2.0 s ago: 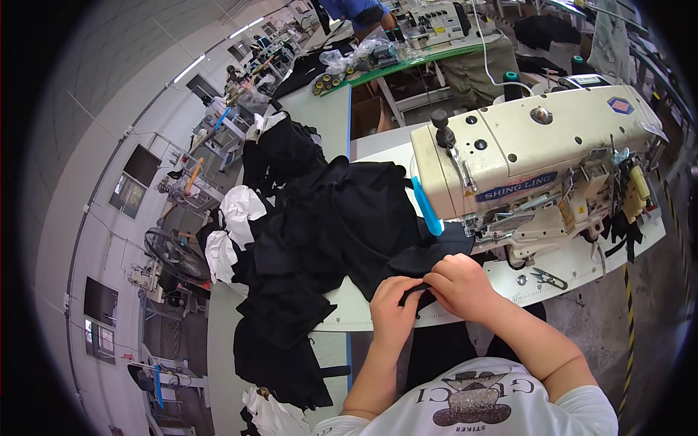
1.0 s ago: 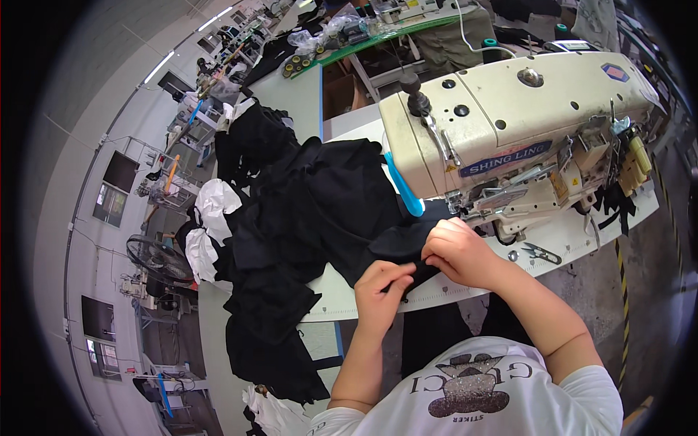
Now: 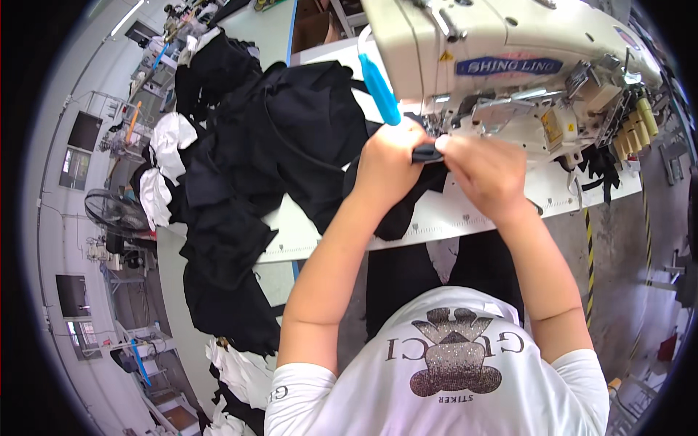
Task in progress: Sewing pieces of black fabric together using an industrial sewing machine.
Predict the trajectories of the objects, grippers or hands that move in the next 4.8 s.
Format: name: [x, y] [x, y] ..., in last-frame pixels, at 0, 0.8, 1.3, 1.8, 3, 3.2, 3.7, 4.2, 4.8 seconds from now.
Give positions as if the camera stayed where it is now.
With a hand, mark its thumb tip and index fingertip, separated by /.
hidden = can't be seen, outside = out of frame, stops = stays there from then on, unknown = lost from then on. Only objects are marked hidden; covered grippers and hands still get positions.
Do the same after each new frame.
black fabric garment piece: [351, 180] [353, 180] [357, 175] [355, 179] [353, 180] [352, 180] [349, 181] [383, 174] [382, 167]
left hand: [424, 149]/[430, 143] [432, 164]/[435, 156] [427, 173]/[438, 159] [425, 172]/[437, 154] [422, 168]/[438, 152] [421, 167]/[439, 151] [412, 168]/[432, 153] [380, 220]/[387, 202] [385, 210]/[384, 186]
right hand: [448, 155]/[445, 147] [446, 182]/[444, 173] [443, 205]/[441, 193] [443, 202]/[441, 187] [442, 186]/[441, 173] [445, 182]/[442, 170] [443, 176]/[440, 165] [434, 178]/[431, 167] [406, 194]/[406, 184]

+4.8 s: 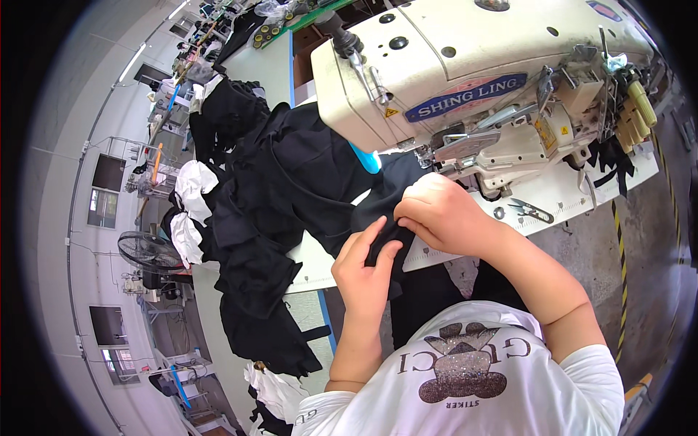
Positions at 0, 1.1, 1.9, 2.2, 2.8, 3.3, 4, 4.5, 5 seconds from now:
black fabric garment piece: [380, 202] [376, 204] [350, 210] [353, 209] [359, 212] [357, 212] [356, 211] [354, 213] [386, 188]
left hand: [388, 241]/[383, 219] [393, 240]/[384, 234] [421, 175]/[426, 167] [426, 173]/[424, 167] [427, 197]/[435, 184] [424, 198]/[434, 181] [421, 197]/[435, 181] [415, 196]/[427, 181] [399, 219]/[405, 205]
right hand: [406, 225]/[403, 215] [405, 223]/[402, 217] [440, 176]/[435, 169] [442, 171]/[435, 162] [449, 231]/[444, 221] [445, 232]/[439, 221] [447, 214]/[440, 204] [446, 202]/[439, 193] [443, 196]/[435, 186]

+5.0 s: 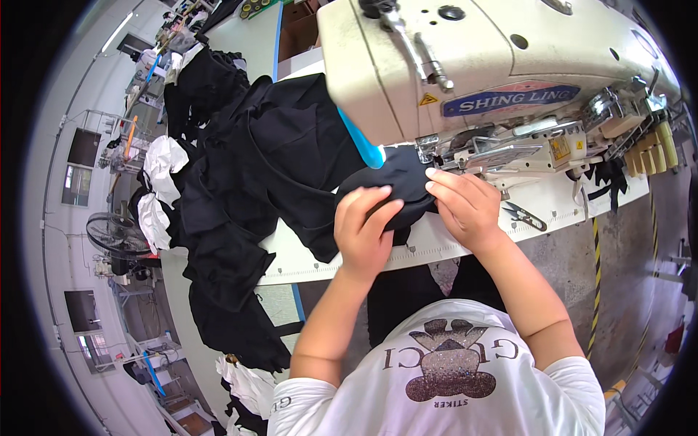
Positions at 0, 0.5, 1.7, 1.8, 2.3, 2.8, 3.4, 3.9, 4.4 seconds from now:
black fabric garment piece: [376, 180] [376, 191] [370, 186] [368, 187] [367, 190] [367, 184] [360, 203] [331, 200] [334, 195]
left hand: [387, 215]/[397, 201] [383, 241]/[368, 209] [378, 231]/[373, 222] [379, 231]/[372, 223] [362, 234]/[372, 223] [384, 239]/[370, 214] [442, 219]/[437, 185] [404, 166]/[423, 154] [408, 167]/[423, 157]
right hand: [438, 193]/[433, 184] [408, 224]/[401, 211] [394, 227]/[396, 220] [394, 227]/[396, 221] [398, 220]/[398, 214] [390, 220]/[395, 215] [444, 237]/[440, 223] [448, 169]/[446, 164] [455, 173]/[452, 169]

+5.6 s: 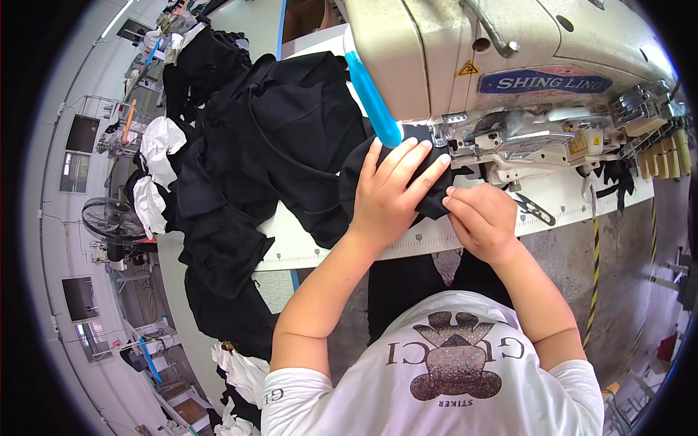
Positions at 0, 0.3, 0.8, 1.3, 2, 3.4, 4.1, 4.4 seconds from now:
black fabric garment piece: [349, 180] [349, 178] [347, 177] [406, 144] [391, 160] [384, 166] [347, 172] [401, 203]
left hand: [421, 185]/[445, 158] [419, 185]/[445, 159] [414, 183]/[438, 164] [406, 181]/[421, 162] [418, 201]/[400, 183] [405, 206]/[403, 198] [422, 153]/[436, 142] [418, 141]/[425, 123]
right hand: [452, 210]/[449, 200] [452, 203]/[451, 193] [453, 191]/[449, 180] [450, 179]/[443, 168] [421, 196]/[416, 187] [427, 200]/[427, 190] [465, 159]/[459, 147] [466, 145]/[460, 135]

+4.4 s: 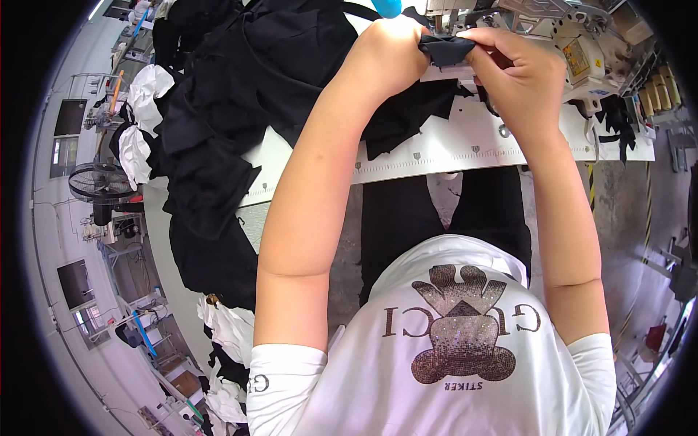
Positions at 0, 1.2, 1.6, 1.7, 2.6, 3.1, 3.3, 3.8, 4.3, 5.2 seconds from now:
black fabric garment piece: [398, 111] [349, 83] [347, 84] [345, 84] [341, 78] [340, 73] [340, 75] [345, 75] [352, 73] [343, 82]
left hand: [415, 56]/[423, 38] [432, 99]/[446, 83] [430, 96]/[446, 78] [429, 94]/[445, 75] [428, 88]/[436, 78] [422, 87]/[432, 75] [427, 93]/[433, 85] [444, 97]/[445, 93] [442, 103]/[447, 92] [430, 94]/[444, 79]
right hand: [467, 45]/[460, 34] [456, 137]/[451, 121] [459, 130]/[452, 113] [458, 127]/[452, 110] [457, 102]/[450, 86] [453, 93]/[446, 77] [455, 94]/[451, 83] [457, 104]/[458, 95] [457, 117]/[457, 102] [455, 116]/[451, 100]

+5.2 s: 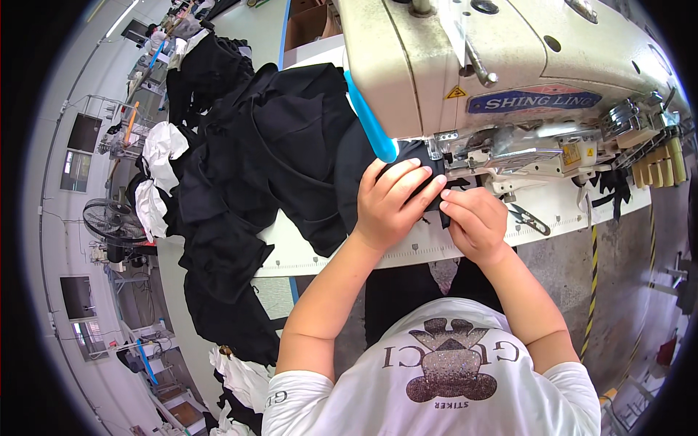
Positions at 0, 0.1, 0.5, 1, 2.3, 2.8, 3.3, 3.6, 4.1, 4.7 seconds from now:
black fabric garment piece: [348, 183] [346, 183] [343, 177] [340, 176] [335, 177] [372, 162] [348, 141] stops
black fabric panel: [229, 324] [229, 324] [229, 324] [229, 324] [229, 324] [229, 324] [229, 324] [221, 321] [170, 336] [303, 362]
left hand: [428, 193]/[440, 178] [428, 192]/[438, 182] [421, 182]/[427, 176] [420, 184]/[427, 176] [421, 179]/[418, 151] [358, 197]/[322, 157] [247, 245]/[229, 243] [224, 283]/[219, 302] [144, 309]/[146, 293] [231, 285]/[231, 274]
right hand: [450, 212]/[446, 203] [450, 208]/[446, 199] [449, 196]/[443, 185] [450, 196]/[447, 188] [444, 178]/[441, 169] [461, 237]/[455, 229] [465, 237]/[458, 235] [458, 238]/[452, 238] [460, 252]/[454, 253] [354, 323]/[351, 306]

